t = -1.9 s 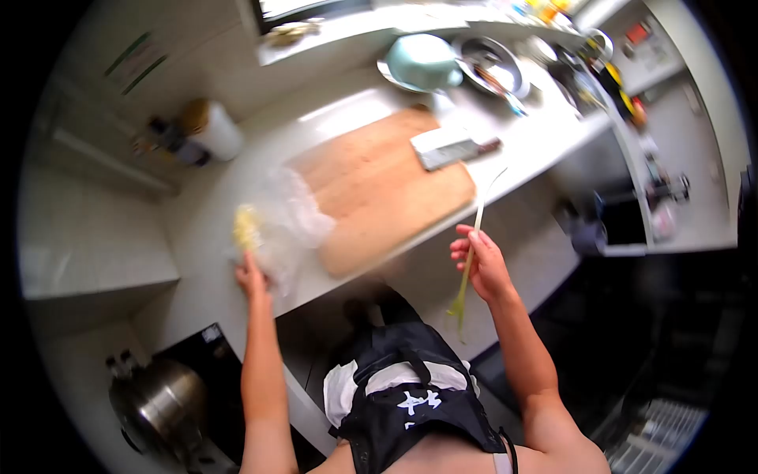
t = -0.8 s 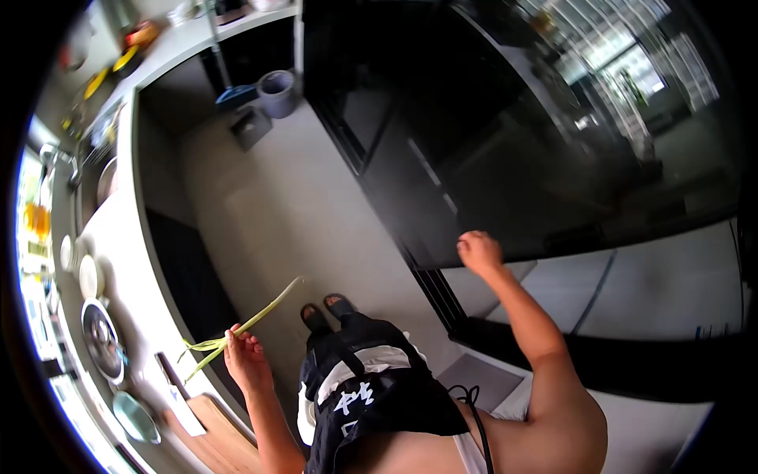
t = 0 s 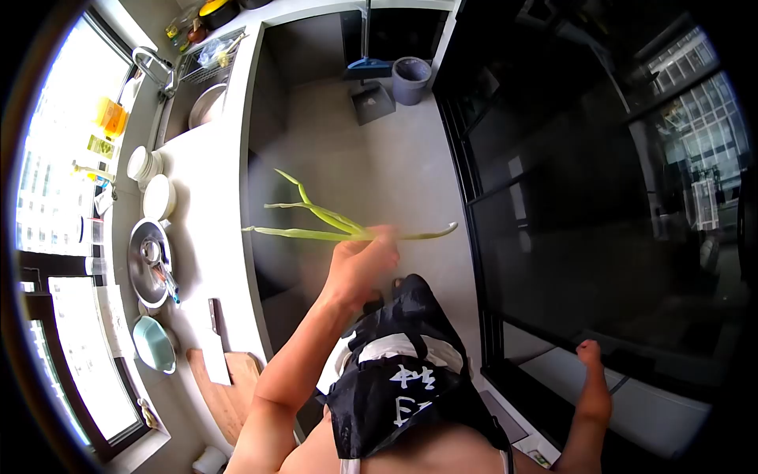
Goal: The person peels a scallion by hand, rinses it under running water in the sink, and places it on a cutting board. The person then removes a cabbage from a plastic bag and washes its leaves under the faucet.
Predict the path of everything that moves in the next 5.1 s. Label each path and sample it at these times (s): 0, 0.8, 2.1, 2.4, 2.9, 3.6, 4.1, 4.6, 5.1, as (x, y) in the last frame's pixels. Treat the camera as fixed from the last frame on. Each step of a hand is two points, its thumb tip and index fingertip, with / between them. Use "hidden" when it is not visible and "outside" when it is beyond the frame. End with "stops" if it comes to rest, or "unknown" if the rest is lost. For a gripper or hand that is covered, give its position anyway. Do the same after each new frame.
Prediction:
scallion: (353, 233) (378, 37) outside outside outside outside outside outside outside
black-framed sliding glass door: (574, 249) outside stops
left hand: (385, 233)/(391, 228) (389, 31)/(396, 37) outside outside outside outside outside outside outside
right hand: (576, 344)/(578, 341) (417, 42)/(416, 38) outside outside outside outside (427, 16)/(428, 15) (427, 17)/(424, 17) outside

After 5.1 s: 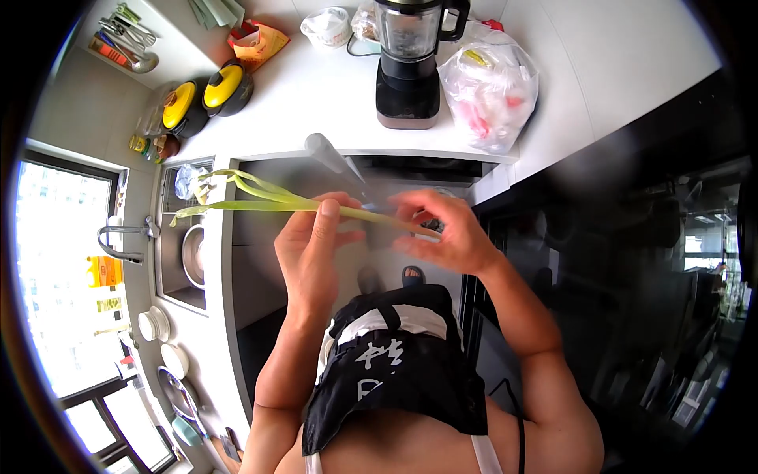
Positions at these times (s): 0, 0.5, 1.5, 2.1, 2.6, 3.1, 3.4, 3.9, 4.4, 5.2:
scallion: (322, 207) (332, 220) (341, 216) (325, 214) (313, 217) (301, 217) (284, 230) (296, 244) (300, 253) (294, 249)
left hand: (326, 198)/(342, 192) (350, 225)/(367, 223) (361, 228)/(379, 224) (342, 220)/(365, 214) (293, 214)/(313, 205) (249, 221)/(265, 210) (233, 235)/(246, 223) (237, 254)/(245, 243) (246, 254)/(253, 245) (246, 253)/(255, 243)
right hand: (406, 217)/(403, 197) (389, 241)/(390, 232) (403, 231)/(401, 232) (419, 215)/(421, 209) (471, 184)/(474, 182) (499, 167)/(499, 168) (496, 165)/(496, 169) (473, 173)/(473, 165) (453, 165)/(450, 173) (361, 256)/(359, 251)

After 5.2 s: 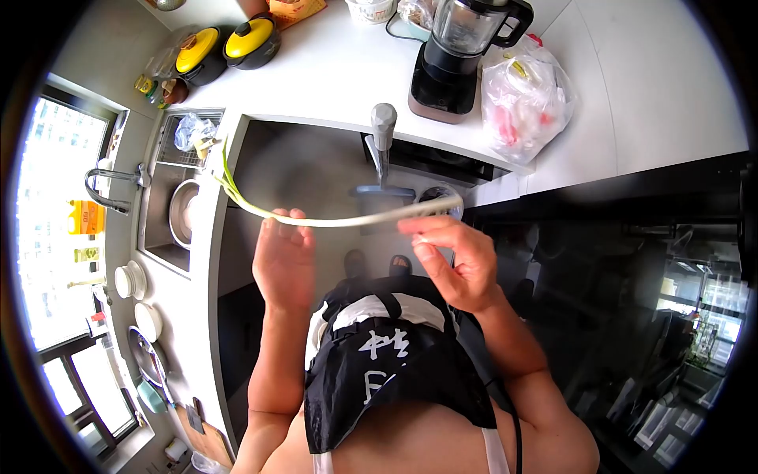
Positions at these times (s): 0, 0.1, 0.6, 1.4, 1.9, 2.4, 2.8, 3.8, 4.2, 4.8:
scallion: (326, 223) (328, 225) (300, 241) (285, 245) (299, 230) (299, 223) (304, 224) (328, 232) (326, 228) (365, 210)
left hand: (268, 219)/(281, 210) (287, 224)/(300, 216) (265, 232)/(280, 223) (283, 247)/(302, 243) (303, 239)/(319, 223) (307, 233)/(327, 225) (309, 230)/(331, 222) (312, 213)/(340, 214) (314, 197)/(343, 197) (361, 271)/(368, 262)
right hand: (421, 243)/(421, 239) (391, 262)/(391, 257) (462, 217)/(470, 215) (406, 249)/(402, 233) (337, 269)/(347, 260) (331, 256)/(343, 254) (331, 252)/(339, 252) (361, 241)/(360, 245) (341, 291)/(354, 287) (360, 239)/(365, 240)

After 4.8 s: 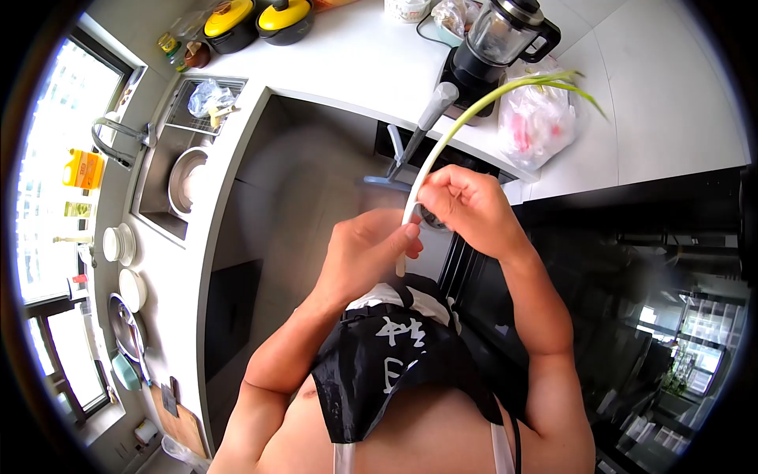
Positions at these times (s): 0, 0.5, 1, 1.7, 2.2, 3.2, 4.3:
scallion: (426, 168) (430, 168) (434, 160) (447, 143) (475, 172) (461, 154) (442, 161)
torn green scallion leaf tips: hidden hidden hidden hidden hidden (468, 189) (567, 138)
left hand: (413, 227)/(416, 222) (411, 226)/(414, 222) (397, 233)/(406, 233) (378, 249)/(388, 243) (415, 238)/(414, 204) (456, 168)/(451, 157) (428, 185)/(426, 174)
right hand: (422, 192)/(422, 197) (428, 209)/(433, 212) (500, 167)/(505, 167) (512, 160)/(519, 153) (531, 134)/(505, 129) (468, 166)/(478, 160) (552, 132)/(551, 137)

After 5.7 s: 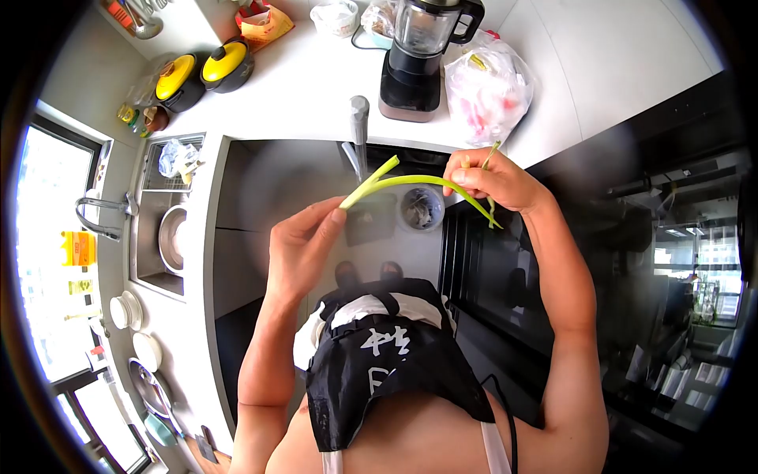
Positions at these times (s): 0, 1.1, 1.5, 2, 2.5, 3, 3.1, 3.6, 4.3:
scallion: (361, 192) (353, 215) (265, 231) (222, 326) (166, 311) (149, 286) (155, 274) (143, 236) (142, 235)
torn green scallion leaf tips: (486, 160) (488, 166) (474, 155) (393, 216) hidden hidden hidden hidden hidden
left hand: (341, 211)/(339, 198) (332, 230)/(330, 219) (262, 246)/(267, 238) (178, 315)/(181, 297) (142, 305)/(143, 292) (139, 289)/(143, 279) (140, 276)/(144, 268) (130, 236)/(132, 235) (131, 238)/(132, 236)
right hand: (455, 172)/(448, 188) (455, 177)/(460, 182) (455, 150)/(460, 148) (429, 191)/(430, 180) (179, 300)/(177, 292) (157, 277)/(162, 278) (152, 260)/(156, 261) (127, 204)/(125, 202) (132, 204)/(130, 202)

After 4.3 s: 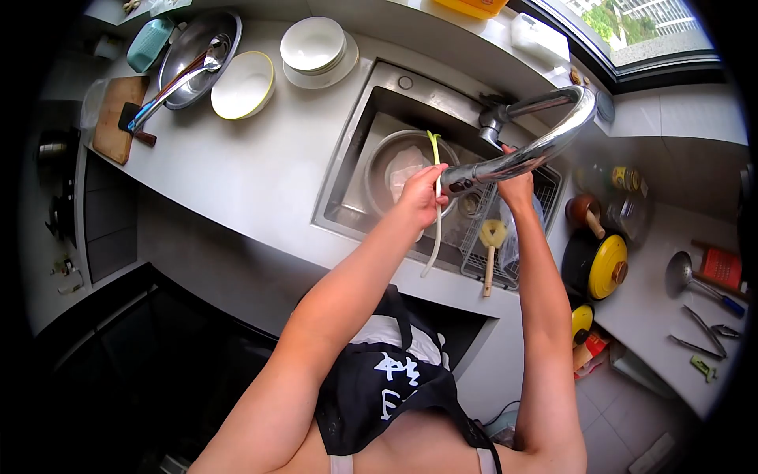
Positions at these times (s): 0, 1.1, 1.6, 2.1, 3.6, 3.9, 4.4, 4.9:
scallion: (438, 204) (446, 192) (456, 213) (438, 163) (470, 229) (459, 216) (428, 161) (422, 205)
left hand: (444, 163)/(447, 163) (439, 145)/(446, 149) (446, 151)/(449, 155) (403, 135)/(413, 144) (454, 160)/(458, 161) (421, 139)/(425, 141) (378, 144)/(386, 149) (370, 192)/(381, 188)
right hand: (502, 159)/(506, 150) (453, 210)/(449, 208) (474, 264)/(465, 259) (457, 189)/(447, 198) (492, 295)/(485, 293) (509, 275)/(500, 275) (511, 168)/(505, 161) (487, 210)/(480, 199)

